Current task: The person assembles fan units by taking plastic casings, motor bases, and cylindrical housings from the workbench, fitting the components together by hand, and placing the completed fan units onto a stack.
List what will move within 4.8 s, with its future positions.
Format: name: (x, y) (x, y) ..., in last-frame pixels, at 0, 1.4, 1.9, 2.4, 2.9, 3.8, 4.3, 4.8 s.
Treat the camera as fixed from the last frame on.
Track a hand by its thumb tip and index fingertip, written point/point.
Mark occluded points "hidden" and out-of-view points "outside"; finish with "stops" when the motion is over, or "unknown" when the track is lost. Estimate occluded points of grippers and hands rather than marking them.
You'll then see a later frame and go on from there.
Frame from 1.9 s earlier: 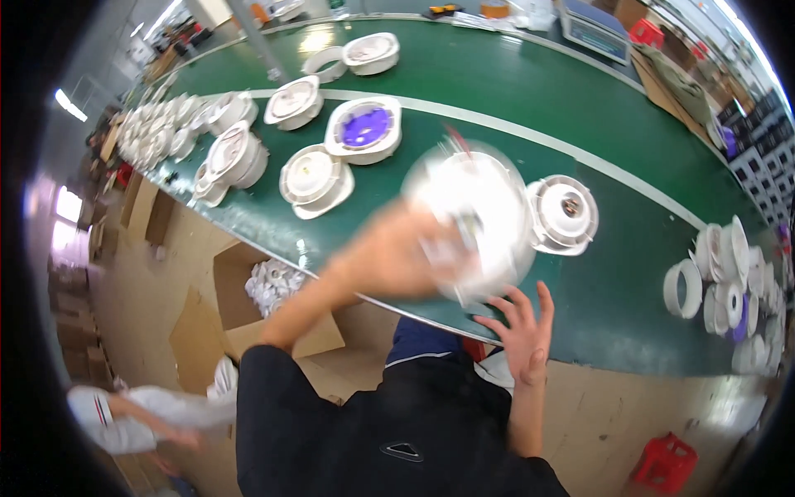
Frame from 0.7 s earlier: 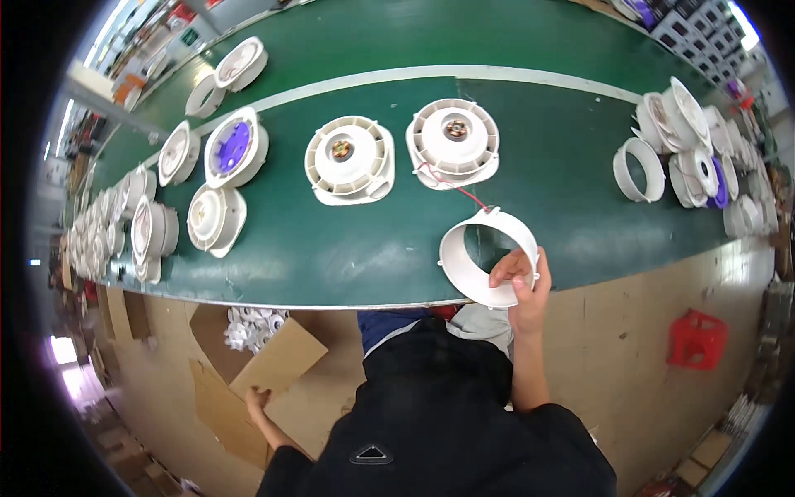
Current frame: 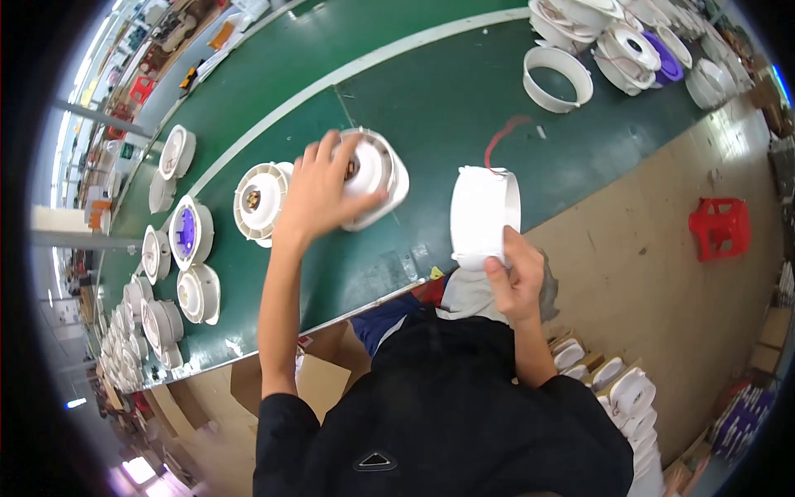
white cylindrical housing with red wire: (486, 216) (352, 218) (362, 215) (338, 263) (319, 266) stops
white motor base with copper coil: (365, 178) (380, 240) (380, 240) (359, 245) (346, 255) stops
left hand: (377, 198)/(353, 137) (343, 279)/(319, 210) (364, 267)/(332, 240) (353, 305)/(296, 224) (329, 309)/(283, 224) (306, 310)/(298, 221) (309, 312)/(302, 226) (318, 314)/(306, 223)
right hand: (488, 255)/(489, 245) (409, 282)/(392, 263) (397, 280)/(418, 204) (378, 322)/(379, 279) (394, 268)/(394, 252) stops

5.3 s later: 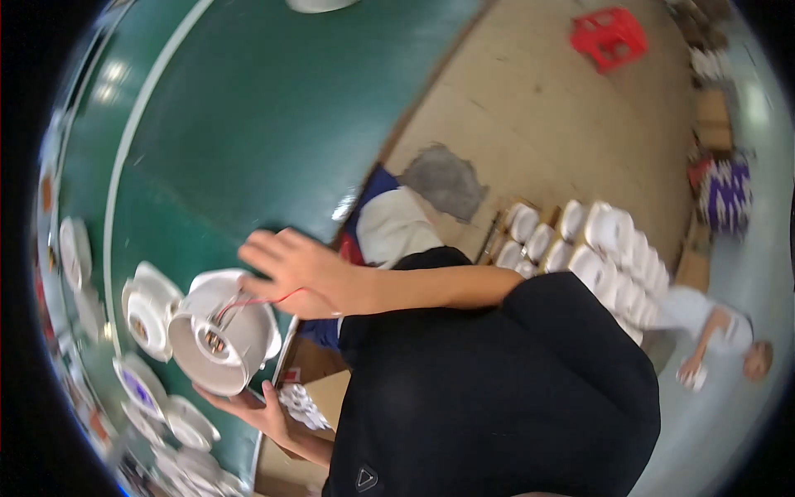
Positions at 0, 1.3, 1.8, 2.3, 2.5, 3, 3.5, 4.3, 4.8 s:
white cylindrical housing with red wire: (216, 338) (547, 241) (596, 426) (586, 398) (588, 410) hidden hidden hidden hidden
white motor base with copper coil: (232, 317) (544, 236) (585, 422) (577, 396) (578, 407) hidden hidden hidden hidden
white motor base with copper coil: (75, 252) (75, 252) (75, 252) (75, 252) (75, 252) (75, 252) (75, 252) (103, 174) (141, 277)
white cylindrical housing with red wire: (89, 313) (89, 313) (89, 313) (89, 313) (89, 313) (89, 313) (89, 313) (109, 250) (159, 212)
left hand: (259, 382)/(193, 384) (295, 259)/(233, 182) (274, 244)/(257, 202) (239, 256)/(221, 223) (320, 243)/(308, 200) (305, 274)/(313, 254) (362, 290)/(360, 268) (109, 196)/(100, 207) (182, 248)/(175, 218)
right hand: (267, 298)/(252, 278) (562, 283)/(553, 262) (574, 434)/(575, 429) (514, 330)/(524, 332) (454, 168)/(457, 161) (452, 273)/(443, 261) (274, 127)/(244, 138) (190, 191)/(198, 184) (178, 311)/(133, 247)

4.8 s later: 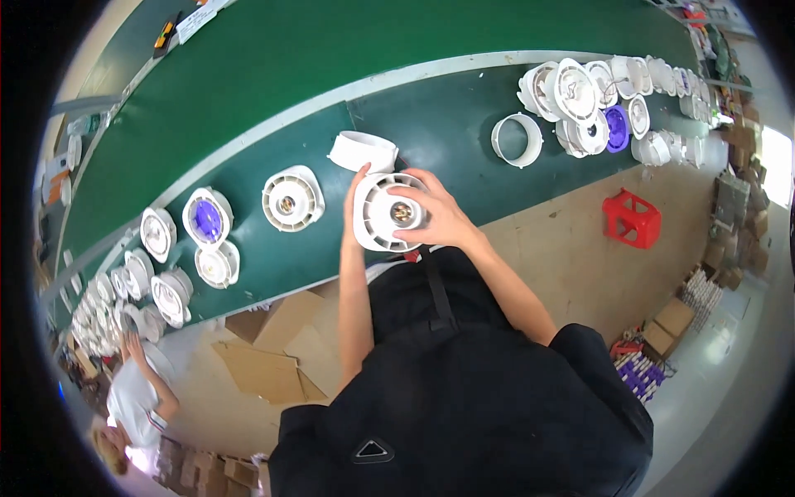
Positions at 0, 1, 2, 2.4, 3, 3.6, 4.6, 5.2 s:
white motor base with copper coil: (390, 211) (477, 175) (485, 195) (457, 230) (480, 232) (496, 245) (484, 264) (509, 291)
white cylindrical housing with red wire: (364, 153) (418, 171) (406, 188) (392, 176) (457, 242) (446, 272) (420, 266) (394, 268)
left hand: (370, 187)/(369, 164) (399, 192)/(390, 160) (407, 212)/(378, 191) (368, 206)/(386, 196) (471, 288)/(452, 281) (454, 316)/(397, 240) (448, 310)/(373, 216) (370, 287)/(373, 239)
right hand: (399, 237)/(392, 195) (495, 168)/(479, 149) (489, 198)/(493, 157) (486, 221)/(482, 194) (505, 224)/(477, 192) (509, 231)/(478, 194) (519, 263)/(463, 227) (479, 341)/(499, 245)

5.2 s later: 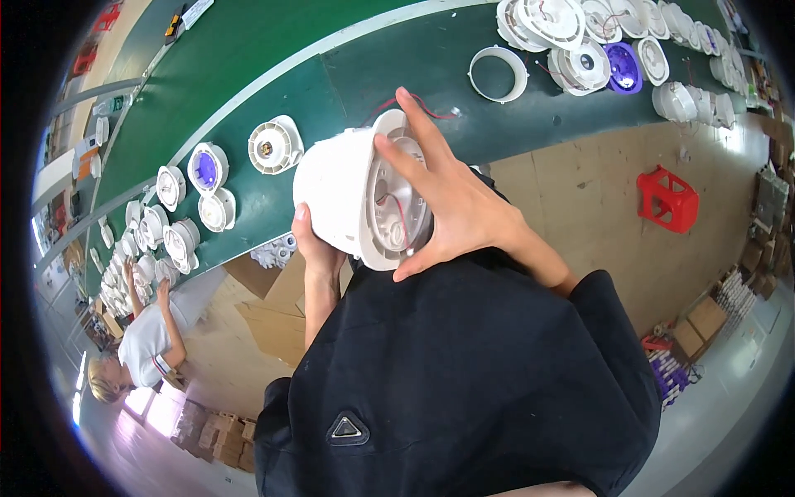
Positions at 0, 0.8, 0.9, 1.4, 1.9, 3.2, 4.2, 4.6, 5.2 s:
white motor base with copper coil: (275, 145) (275, 145) (275, 145) (275, 145) (275, 145) (275, 145) (351, 153) (349, 156) (341, 153)
white motor base with copper coil: (395, 190) (427, 167) (422, 172) (418, 176) (422, 175) (424, 106) stops
white cylindrical housing with red wire: (333, 193) (363, 199) (356, 199) (358, 206) (361, 204) (431, 114) (426, 109) stops
white plastic ring housing: (498, 75) (498, 75) (498, 75) (498, 75) (498, 75) (498, 75) (543, 78) (572, 90) (496, 100)
left hand: (294, 204)/(320, 168) (372, 262)/(300, 168) (372, 262)/(300, 177) (376, 271)/(298, 180) (375, 267)/(301, 181) (390, 116)/(388, 107) (370, 167)/(330, 143) (363, 170)/(326, 145) (400, 85)/(385, 61)
right hand: (401, 272)/(375, 132) (462, 170)/(399, 135) (460, 171)/(395, 139) (457, 183)/(395, 137) (462, 181)/(392, 140) (466, 98)/(458, 93) (550, 108)/(553, 97) (568, 124)/(578, 114) (505, 135)/(500, 124)

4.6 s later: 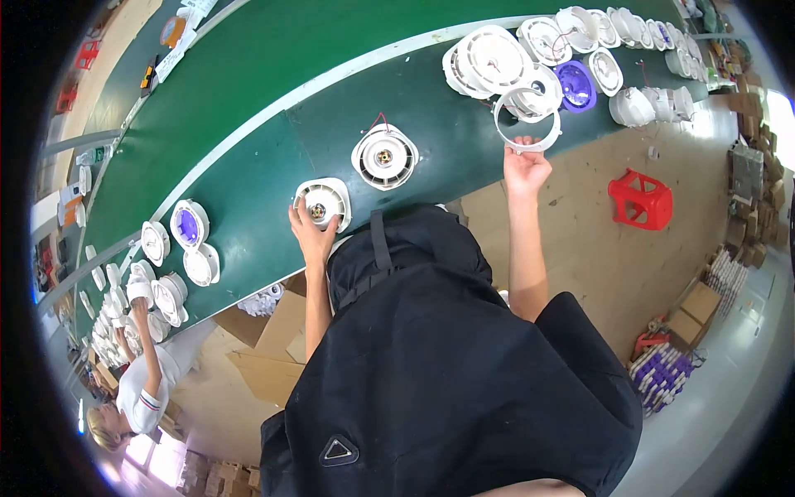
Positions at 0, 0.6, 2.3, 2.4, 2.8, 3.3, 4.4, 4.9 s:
white plastic ring housing: (527, 119) (454, 139) (476, 139) stops
white motor base with fan blades: (494, 60) (494, 60) (343, 194) (342, 198) (340, 177) (373, 151) (334, 249) (326, 244)
left hand: (336, 218)/(299, 196) (362, 136)/(347, 114) (314, 198)/(323, 184) (314, 200)/(322, 186) (321, 190)/(319, 176) (379, 204)/(368, 190) (387, 260)/(341, 228) (364, 275)/(359, 247)
right hand: (526, 153)/(536, 140) (467, 171)/(461, 161) (365, 202)/(365, 162) (363, 205)/(364, 164) (378, 171)/(382, 156) (421, 129)/(380, 126) (373, 224)/(369, 208) (368, 226)/(366, 210)

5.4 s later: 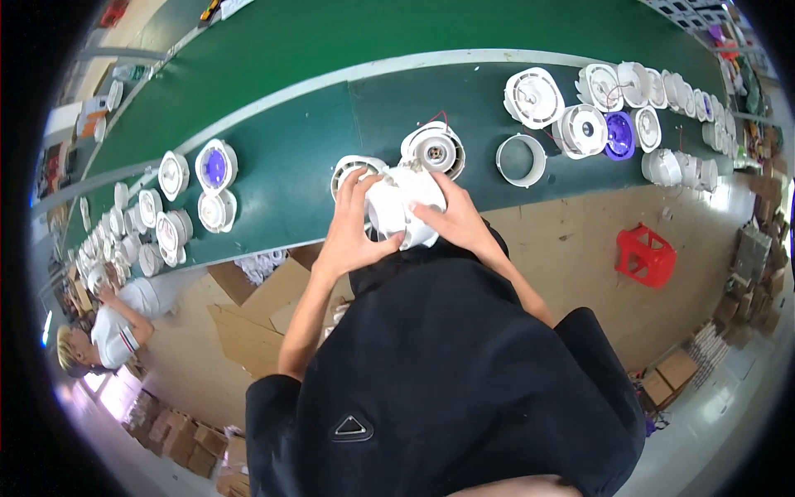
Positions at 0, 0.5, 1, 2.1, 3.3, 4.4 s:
white motor base with fan blades: (407, 205) (406, 251) (407, 252) (428, 255) (425, 243) (423, 247)
left hand: (394, 237)/(382, 183) (378, 260)/(409, 195) (386, 276)/(390, 202) (406, 294)/(398, 257) (411, 278)/(403, 200) (406, 280)/(395, 217)
right hand: (414, 207)/(417, 177) (414, 293)/(408, 197) (416, 308)/(411, 192) (453, 278)/(424, 190) (442, 282)/(440, 189) (441, 279)/(424, 194)

